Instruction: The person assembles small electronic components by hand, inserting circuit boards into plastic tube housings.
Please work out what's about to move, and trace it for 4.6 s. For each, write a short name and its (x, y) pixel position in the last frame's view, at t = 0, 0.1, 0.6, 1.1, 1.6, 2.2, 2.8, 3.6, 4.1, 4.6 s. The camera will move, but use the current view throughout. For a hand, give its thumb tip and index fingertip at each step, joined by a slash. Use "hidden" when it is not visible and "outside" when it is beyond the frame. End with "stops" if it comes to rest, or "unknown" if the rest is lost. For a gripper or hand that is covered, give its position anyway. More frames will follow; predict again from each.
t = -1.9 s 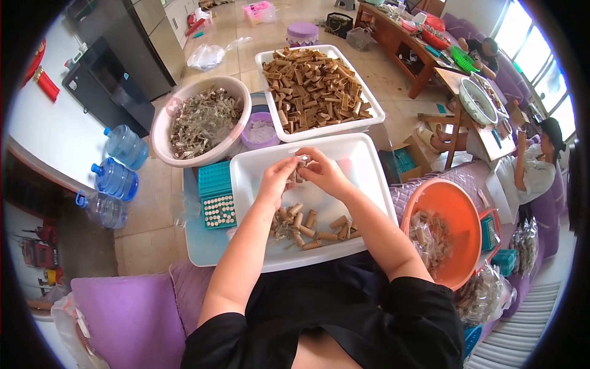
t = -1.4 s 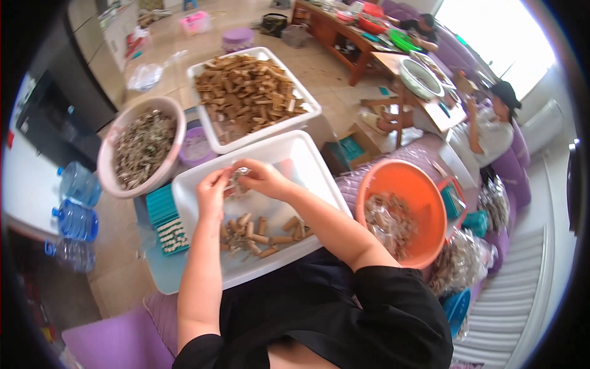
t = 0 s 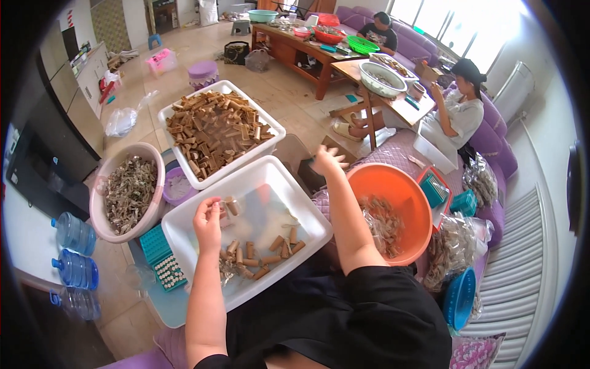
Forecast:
small clear plastic bag: (228, 208) (226, 213) (219, 215) (220, 214) (222, 217) (232, 212) (231, 232) (231, 224) (244, 196) (381, 200)
cork-shaped tube housing with wire: (231, 207) (229, 211) (220, 212) (223, 213) (226, 218) (232, 212) (230, 232) (231, 226) (243, 194) (381, 202)
left hand: (216, 202)/(219, 199) (213, 206)/(217, 203) (203, 204)/(207, 201) (205, 204)/(207, 200) (210, 213)/(208, 202) (213, 206)/(214, 204) (220, 219)/(209, 228) (219, 214)/(206, 224) (208, 212)/(198, 222) (165, 258)/(158, 265)
right hand: (309, 150)/(312, 142) (307, 152)/(311, 145) (223, 205)/(221, 199) (221, 200)/(221, 200) (229, 206)/(224, 203) (236, 197)/(234, 199) (235, 212)/(237, 215) (223, 209)/(231, 217) (243, 174)/(247, 182) (389, 186)/(385, 187)

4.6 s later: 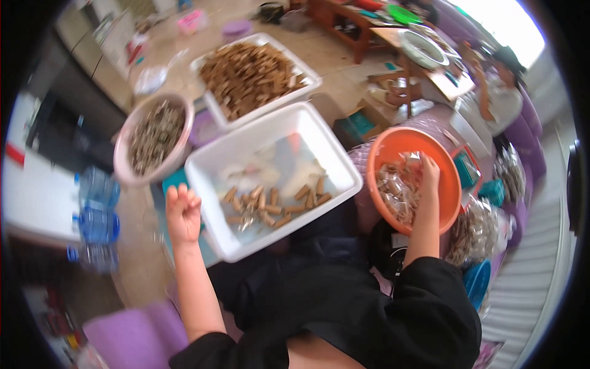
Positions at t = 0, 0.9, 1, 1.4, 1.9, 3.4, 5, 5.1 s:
small clear plastic bag: hidden (213, 237) (203, 237) (198, 175) (234, 168) (221, 156) (243, 162) (243, 162)
cork-shaped tube housing with wire: hidden hidden hidden (255, 188) (246, 167) (258, 150) (257, 147) (258, 145)
left hand: (182, 196)/(174, 204) (208, 236)/(205, 235) (197, 238)/(194, 236) (198, 179)/(193, 173) (227, 173)/(224, 166) (202, 156)/(207, 151) (241, 171)/(239, 157) (240, 171)/(236, 156)
right hand: (422, 154)/(417, 155) (375, 131)/(375, 134) (346, 136)/(347, 138) (258, 192)/(252, 189) (240, 180)/(233, 171) (260, 153)/(254, 146) (258, 142)/(256, 139) (260, 139)/(258, 136)

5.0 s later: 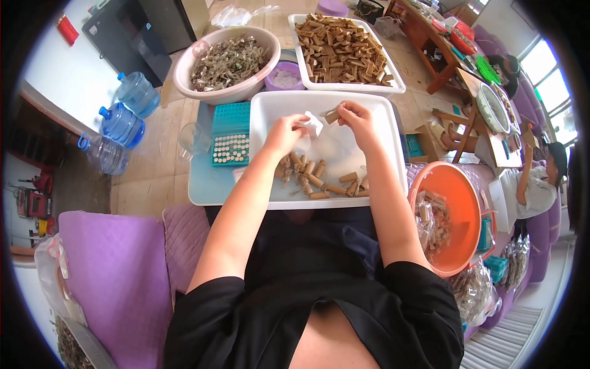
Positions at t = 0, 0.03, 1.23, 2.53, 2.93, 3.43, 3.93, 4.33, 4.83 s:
small clear plastic bag: (312, 124) (311, 123) (299, 134) (304, 129) (304, 131) (303, 134) (304, 140) (299, 138) (308, 131)
cork-shaped tube housing with wire: (333, 116) (334, 115) (308, 129) (311, 127) (311, 129) (306, 137) (305, 143) (300, 141) (312, 134)
left hand: (306, 130)/(310, 117) (305, 130)/(307, 115) (303, 138)/(304, 132) (309, 135)/(308, 126) (311, 138)/(310, 126) (310, 135)/(308, 125) (310, 138)/(310, 126) (303, 127)/(303, 120) (302, 114)/(305, 112)
right hand: (336, 112)/(334, 109) (339, 110)/(338, 107) (318, 124)/(316, 119) (320, 121)/(318, 120) (319, 122)/(318, 122) (313, 128)/(314, 127) (311, 131)/(311, 127) (308, 130)/(307, 124) (309, 124)/(313, 120)

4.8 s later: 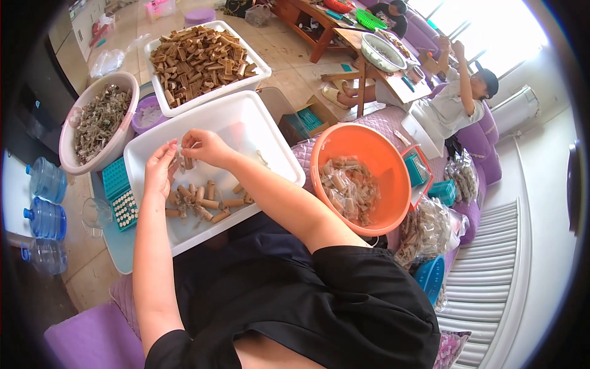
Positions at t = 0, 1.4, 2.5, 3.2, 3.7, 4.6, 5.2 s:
small clear plastic bag: (183, 161) (190, 154) (218, 172) (203, 202) (193, 204) (193, 206) (190, 216)
cork-shaped tube housing with wire: (188, 161) (195, 154) (221, 174) (210, 205) (199, 206) (204, 207) (202, 218)
left hand: (171, 147)/(175, 142) (175, 145)/(181, 140) (202, 165)/(207, 154) (178, 203)/(183, 202) (194, 203)/(175, 203) (173, 206)/(169, 202) (173, 211)/(174, 209)
right hand: (181, 154)/(183, 147) (299, 106)/(300, 97) (227, 158)/(225, 157) (202, 189)/(200, 184) (196, 193)/(192, 192) (429, 93)/(426, 96) (446, 94)/(441, 94)

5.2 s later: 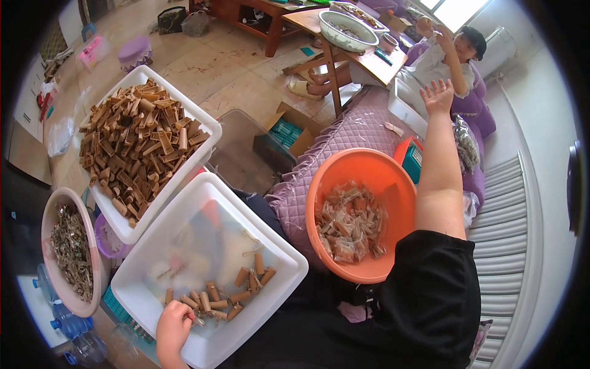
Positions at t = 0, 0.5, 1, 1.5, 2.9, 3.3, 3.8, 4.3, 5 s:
green circuit board with bundled wire: hidden hidden (457, 99) (367, 143) (168, 256) (160, 263) (160, 268) (156, 265) (156, 273)
green circuit board with bundled wire: hidden hidden (457, 99) (363, 141) (145, 283) (143, 283) (143, 287) (145, 288) (169, 306)
left hand: (189, 319)/(190, 319) (185, 298)/(188, 295) (181, 295)/(183, 291) (198, 291)/(198, 286) (160, 284)/(156, 275) (156, 280)/(151, 271) (152, 282)/(155, 274) (153, 284)/(155, 275) (161, 293)/(151, 291)
right hand: (448, 80)/(439, 78) (447, 83)/(444, 87) (460, 94)/(457, 93) (378, 120)/(366, 121) (167, 272)/(167, 266) (166, 277)/(160, 264) (167, 284)/(161, 274) (165, 269)/(161, 274) (167, 270)/(162, 283)

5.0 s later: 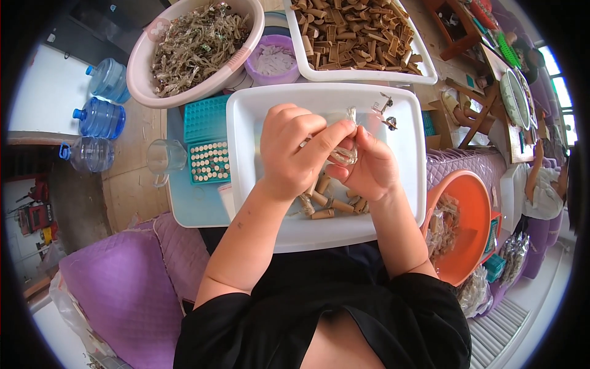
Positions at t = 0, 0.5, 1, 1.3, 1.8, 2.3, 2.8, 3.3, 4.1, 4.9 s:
green circuit board with bundled wire: (360, 116) (365, 124) (365, 125) (365, 126) (361, 133) (360, 134) (359, 123) (356, 113) (363, 116) (371, 115)
green circuit board with bundled wire: (339, 154) (341, 161) (334, 159) (334, 159) (333, 159) (333, 159) (314, 138) (303, 123) (327, 133) (335, 138)
left hand: (337, 135)/(348, 124) (339, 140)/(350, 126) (330, 135)/(346, 125) (332, 135)/(346, 123) (325, 132)/(346, 122) (327, 134)/(347, 123) (333, 121)/(337, 111) (331, 114)/(331, 102) (340, 136)/(353, 111) (340, 143)/(358, 114)
right hand: (364, 124)/(346, 129) (367, 127)/(356, 138) (364, 130)/(355, 142) (362, 131)/(354, 145) (359, 133)/(356, 153) (356, 136)/(356, 153) (356, 133)/(346, 146) (374, 117)/(367, 97) (385, 112)/(371, 108) (381, 117)/(365, 101)

